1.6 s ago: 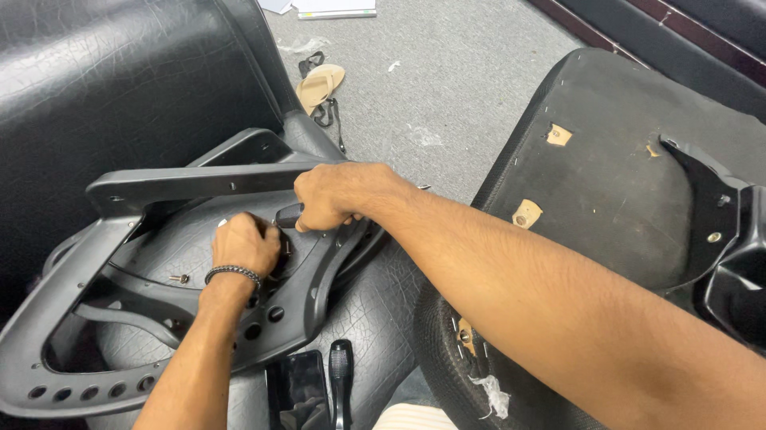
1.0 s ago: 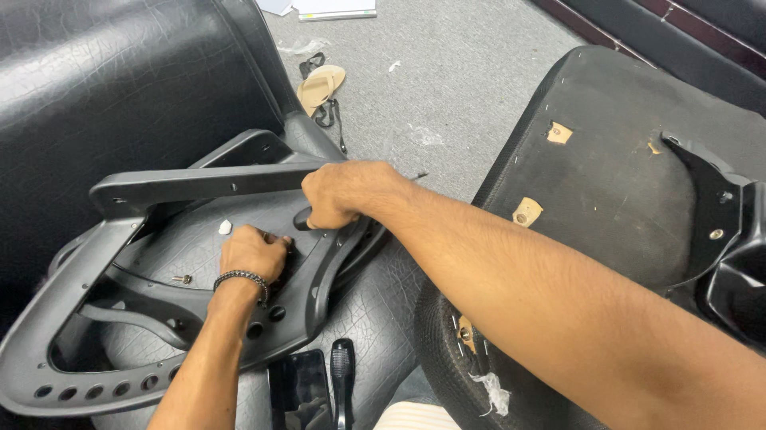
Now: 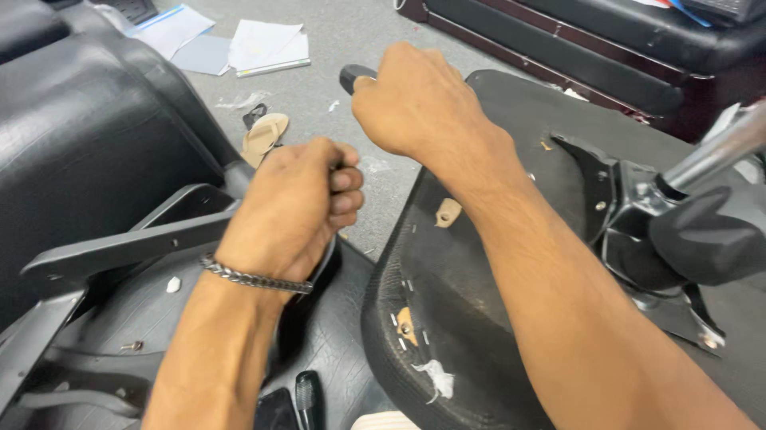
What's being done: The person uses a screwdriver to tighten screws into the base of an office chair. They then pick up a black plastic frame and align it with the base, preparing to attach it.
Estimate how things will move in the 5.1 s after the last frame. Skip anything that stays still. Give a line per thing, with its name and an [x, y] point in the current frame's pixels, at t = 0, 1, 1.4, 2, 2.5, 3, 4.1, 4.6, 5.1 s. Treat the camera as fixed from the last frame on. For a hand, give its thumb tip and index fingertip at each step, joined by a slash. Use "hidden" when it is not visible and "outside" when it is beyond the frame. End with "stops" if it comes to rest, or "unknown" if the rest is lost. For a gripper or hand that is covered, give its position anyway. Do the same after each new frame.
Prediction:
black-handled screwdriver: [365, 82] [535, 154] [522, 164] [528, 152] [490, 137] [439, 176] [460, 167] [505, 134] [510, 131]
black plastic armrest frame: [126, 248] [126, 248] [126, 248] [126, 248] [126, 248] [156, 241] [120, 115] [162, 38] outside
handful of metal screws: hidden hidden [507, 223] [543, 219] stops
left hand: [338, 156]/[350, 172] [510, 227]/[523, 200] [517, 243]/[521, 211] [486, 252]/[520, 193] [433, 196]/[439, 167] [294, 255]/[269, 243] [302, 171]/[290, 123] [386, 48]/outside [426, 37]/outside
right hand: [367, 86]/[393, 101] [526, 167]/[546, 164] [521, 172]/[539, 174] [521, 166]/[541, 150] [486, 153]/[504, 130] [429, 180]/[434, 157] [445, 179]/[456, 151] [484, 138]/[512, 112] [487, 132]/[515, 111]

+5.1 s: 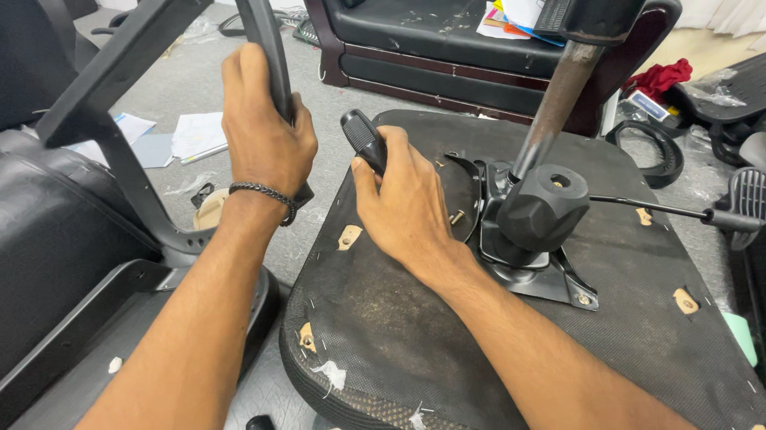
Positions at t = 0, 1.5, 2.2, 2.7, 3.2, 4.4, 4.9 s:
black-handled screwdriver: [376, 155] [401, 137] [373, 147] [307, 188] [296, 199] [254, 230] [248, 199]
black plastic armrest frame: [126, 60] [90, 233] [137, 271] [132, 276] [88, 271] outside outside
black plastic armrest frame: [132, 293] [132, 293] [132, 293] [132, 293] [132, 293] [60, 262] outside
left hand: [291, 97]/[265, 57] [225, 258]/[214, 226] [283, 297]/[226, 290] [267, 257]/[263, 288] [256, 241]/[248, 256] [198, 252]/[186, 246] [196, 261]/[187, 268]
right hand: [356, 160]/[377, 139] [376, 135]/[391, 118] [354, 154]/[366, 124] [299, 198]/[288, 154] [289, 212]/[302, 214] [205, 250]/[232, 246] [182, 223]/[224, 207]

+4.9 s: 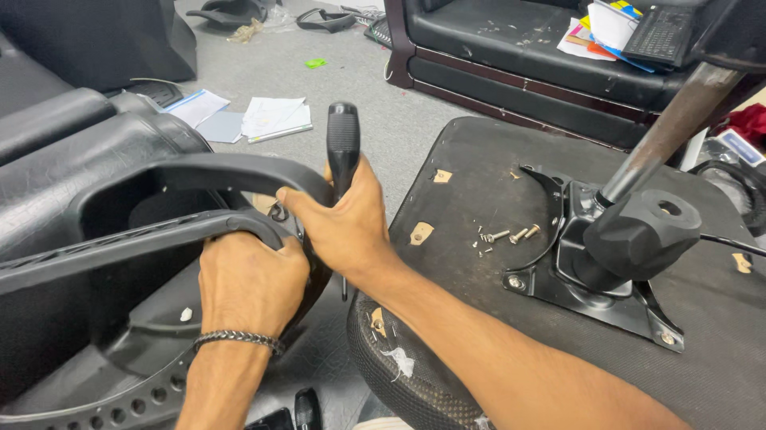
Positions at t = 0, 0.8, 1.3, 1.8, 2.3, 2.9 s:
black-handled screwdriver: [343, 179] [489, 118] [525, 125] [545, 127] [556, 141] [590, 137]
black plastic armrest frame: [120, 247] [144, 232] [156, 242] [182, 262] stops
black plastic armrest frame: [203, 173] [284, 159] [303, 176] [308, 188] [332, 185] [365, 234]
left hand: [285, 230]/[274, 235] [286, 242]/[271, 244] [278, 189]/[270, 191] [272, 150]/[353, 150] [327, 155]/[366, 176] [487, 181]/[486, 220]
right hand: [283, 192]/[321, 183] [444, 85]/[478, 101] [489, 92]/[514, 112] [523, 81]/[516, 85] [525, 101]/[548, 118] [563, 100]/[569, 125]

